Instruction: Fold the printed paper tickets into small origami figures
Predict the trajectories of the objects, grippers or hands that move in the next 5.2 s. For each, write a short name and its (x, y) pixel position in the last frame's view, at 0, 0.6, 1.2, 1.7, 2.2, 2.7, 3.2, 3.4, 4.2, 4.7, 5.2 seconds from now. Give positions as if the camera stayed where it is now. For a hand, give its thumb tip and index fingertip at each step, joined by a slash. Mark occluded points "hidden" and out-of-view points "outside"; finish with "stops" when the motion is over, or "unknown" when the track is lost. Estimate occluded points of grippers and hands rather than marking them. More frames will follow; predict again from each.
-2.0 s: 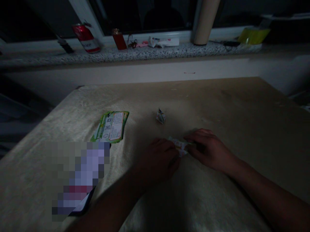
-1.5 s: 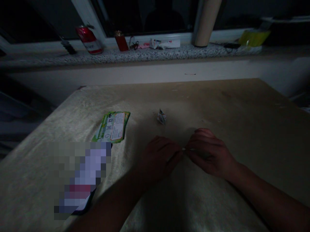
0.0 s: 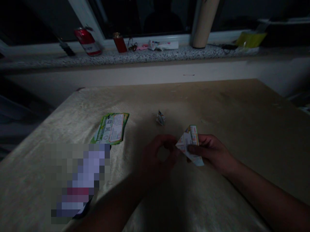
folded printed paper ticket: (190, 145) (189, 166) (185, 168) (181, 160) (186, 154) (179, 147) (184, 153) (184, 158) (189, 164) (191, 152) (184, 156)
left hand: (177, 150)/(176, 142) (183, 160)/(179, 162) (183, 157)/(182, 162) (175, 147)/(172, 150) (181, 155)/(182, 156) (167, 143)/(170, 142) (177, 146)/(178, 147) (180, 150)/(181, 152) (182, 157)/(182, 159) (173, 148)/(174, 147) (176, 154)/(175, 156)
right hand: (188, 150)/(183, 147) (193, 158)/(189, 156) (185, 162)/(185, 162) (197, 163)/(197, 163) (185, 153)/(186, 157) (200, 134)/(197, 135) (188, 145)/(188, 147) (186, 149)/(186, 151) (185, 154)/(184, 156) (195, 145)/(194, 146) (186, 151)/(184, 152)

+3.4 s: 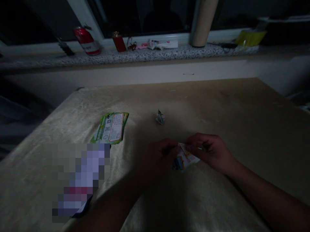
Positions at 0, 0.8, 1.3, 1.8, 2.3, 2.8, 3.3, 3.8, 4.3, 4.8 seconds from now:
folded printed paper ticket: (184, 157) (188, 163) (190, 151) (184, 155) (187, 153) (187, 155) (183, 154) stops
left hand: (179, 149)/(181, 151) (182, 156)/(182, 158) (173, 147)/(174, 146) (176, 153)/(175, 156) (176, 150)/(176, 148) (182, 166)/(183, 153) (182, 163)/(179, 158) (182, 163)/(179, 159) (179, 161)/(179, 160) (179, 163)/(179, 160)
right hand: (186, 148)/(186, 150) (184, 153)/(184, 155) (194, 144)/(194, 145) (186, 150)/(184, 151) (184, 145)/(184, 145) (182, 146)/(181, 146) (187, 158)/(185, 157) (188, 166)/(186, 162) (189, 165)/(186, 162) (191, 164)/(185, 159)

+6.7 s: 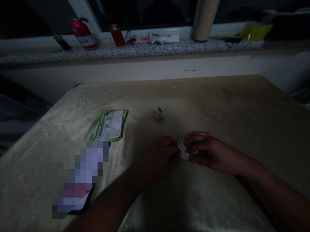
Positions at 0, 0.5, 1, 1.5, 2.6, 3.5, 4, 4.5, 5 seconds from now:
left hand: (180, 159)/(180, 157) (181, 158)/(181, 157) (180, 159)/(181, 157) (181, 160)/(180, 157) (179, 158)/(181, 157) (182, 156)/(181, 156) (186, 153)/(186, 155) (182, 151)/(177, 153) (181, 150)/(173, 151)
right hand: (190, 161)/(185, 158) (190, 161)/(185, 157) (190, 160)/(186, 158) (190, 160)/(186, 158) (190, 160)/(186, 158) (191, 160)/(188, 158) (191, 153)/(187, 156) (193, 151)/(189, 154) (191, 150)/(187, 151)

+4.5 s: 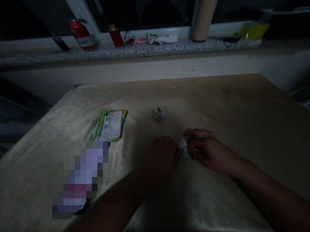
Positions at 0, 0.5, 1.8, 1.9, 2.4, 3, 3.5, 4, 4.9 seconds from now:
right hand: (192, 151)/(188, 154) (190, 149)/(186, 150) (190, 149)/(188, 153) (189, 150)/(188, 153) (189, 149)/(189, 152) (190, 150)/(190, 152) (190, 151)/(192, 153) (198, 149)/(201, 149) (190, 150)/(193, 152)

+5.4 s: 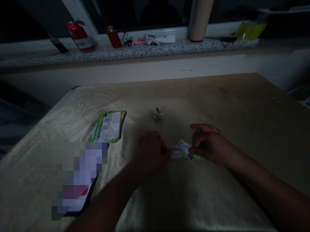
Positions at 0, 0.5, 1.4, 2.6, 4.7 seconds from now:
folded printed paper ticket: (184, 151) (184, 151) (181, 145) (178, 154) (184, 156)
left hand: (171, 152)/(165, 153) (167, 152)/(166, 149) (174, 150)/(173, 149) (174, 157)/(173, 151) (184, 156)/(182, 157)
right hand: (192, 149)/(196, 150) (199, 148)/(197, 145) (188, 143)/(187, 145) (183, 163)/(180, 164) (188, 145)/(185, 140)

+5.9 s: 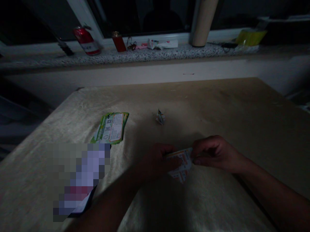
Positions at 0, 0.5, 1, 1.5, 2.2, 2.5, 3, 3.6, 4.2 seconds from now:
folded printed paper ticket: (181, 164) (184, 162) (183, 165) (183, 166) (182, 167) (180, 149) (186, 149) (181, 138) (184, 140)
left hand: (183, 163)/(179, 164) (187, 163)/(182, 168) (187, 160)/(185, 168) (187, 161)/(185, 170) (187, 159)/(189, 166) (177, 143)/(175, 146) (174, 154)/(173, 138) (166, 148)/(167, 139) (171, 149)/(171, 141)
right hand: (194, 164)/(193, 162) (191, 157)/(188, 152) (192, 163)/(190, 160) (188, 162)/(194, 168) (193, 148)/(197, 169) (190, 150)/(193, 160) (195, 140)/(196, 148) (208, 147)/(198, 134) (197, 148)/(197, 143)

